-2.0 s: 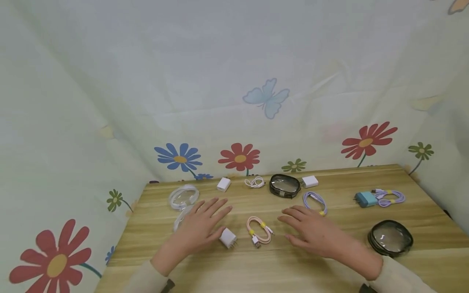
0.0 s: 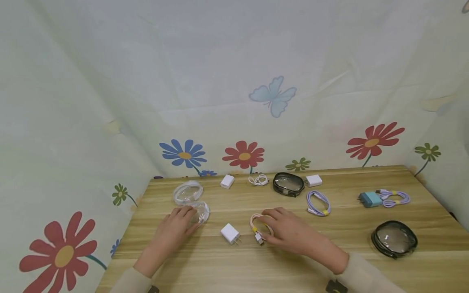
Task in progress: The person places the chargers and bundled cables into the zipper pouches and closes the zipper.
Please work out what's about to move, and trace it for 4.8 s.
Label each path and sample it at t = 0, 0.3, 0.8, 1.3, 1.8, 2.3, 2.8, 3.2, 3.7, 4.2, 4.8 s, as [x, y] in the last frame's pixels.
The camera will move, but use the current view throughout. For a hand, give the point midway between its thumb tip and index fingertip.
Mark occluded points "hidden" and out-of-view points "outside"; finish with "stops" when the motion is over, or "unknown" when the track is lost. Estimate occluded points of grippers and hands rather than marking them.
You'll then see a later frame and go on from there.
clear zipper pouch with white trim: [196, 215] [197, 216] [199, 223] [201, 223] [202, 223] [199, 220] [199, 217] [199, 219] stops
left hand: [194, 216] [194, 218] [190, 225] [192, 210] [201, 215] [200, 217] [201, 215] [199, 214] [198, 209] [198, 211] [197, 215]

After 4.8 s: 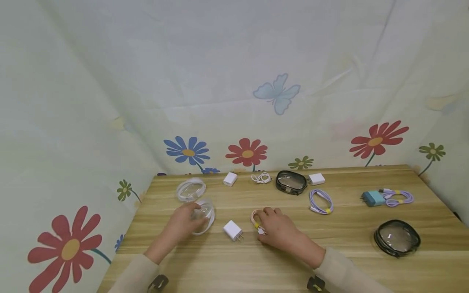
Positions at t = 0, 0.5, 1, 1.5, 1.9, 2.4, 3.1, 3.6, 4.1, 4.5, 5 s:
coiled pink cable with yellow ties: [257, 221] [259, 221] [259, 218] [258, 217] [256, 213] [250, 210] [239, 209] [224, 210] [213, 217] [213, 218] [209, 215]
left hand: [200, 212] [201, 201] [195, 200] [196, 204] [197, 204] [197, 204] [196, 204] [196, 203] [195, 201] [194, 200] [198, 200]
right hand: [253, 223] [257, 222] [257, 218] [254, 216] [252, 213] [246, 210] [234, 209] [222, 212] [215, 224] [216, 226] [209, 219]

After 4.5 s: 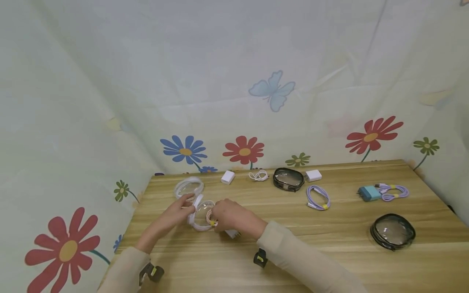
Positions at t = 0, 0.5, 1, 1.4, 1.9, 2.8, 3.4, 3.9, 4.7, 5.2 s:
white charger plug: [232, 233] [232, 233] [232, 233] [232, 233] [232, 233] [229, 227] [227, 228] [231, 226] [234, 217] [235, 212]
right hand: [215, 224] [207, 217] [203, 212] [205, 215] [203, 219] [221, 218] [226, 228] [228, 227] [229, 216] [228, 210]

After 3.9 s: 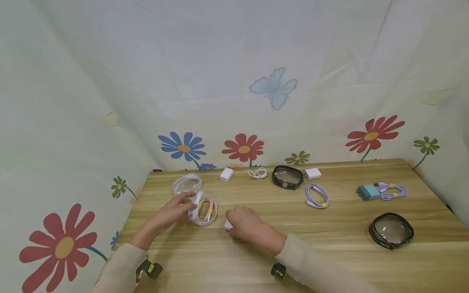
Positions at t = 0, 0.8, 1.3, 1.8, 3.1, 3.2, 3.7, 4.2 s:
white charger plug: [229, 225] [232, 215] [233, 210] [230, 210] [225, 205] [224, 205] [219, 206] [213, 203]
right hand: [227, 225] [228, 214] [227, 209] [222, 209] [218, 204] [217, 203] [212, 204] [205, 202]

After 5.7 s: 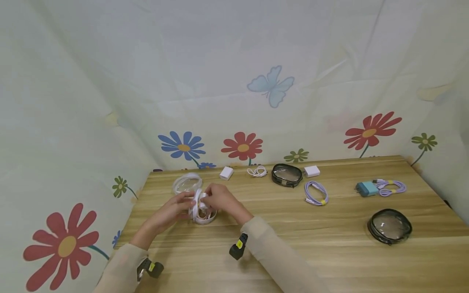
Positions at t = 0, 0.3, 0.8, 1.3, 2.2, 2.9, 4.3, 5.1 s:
clear zipper pouch with white trim: [202, 209] [202, 209] [203, 209] [205, 208] [204, 209] [205, 209] [222, 210] [224, 204]
coiled pink cable with yellow ties: [206, 213] [206, 213] [206, 213] [206, 213] [206, 213] [209, 211] [225, 210] hidden
white charger plug: [204, 202] [204, 204] [205, 205] [205, 205] [205, 205] [205, 207] [222, 208] hidden
left hand: [192, 196] [192, 196] [194, 196] [202, 202] [190, 203] [197, 204] [219, 213] [219, 204]
right hand: [201, 197] [202, 199] [207, 195] [215, 195] [223, 203] [226, 206] [236, 211] [228, 207]

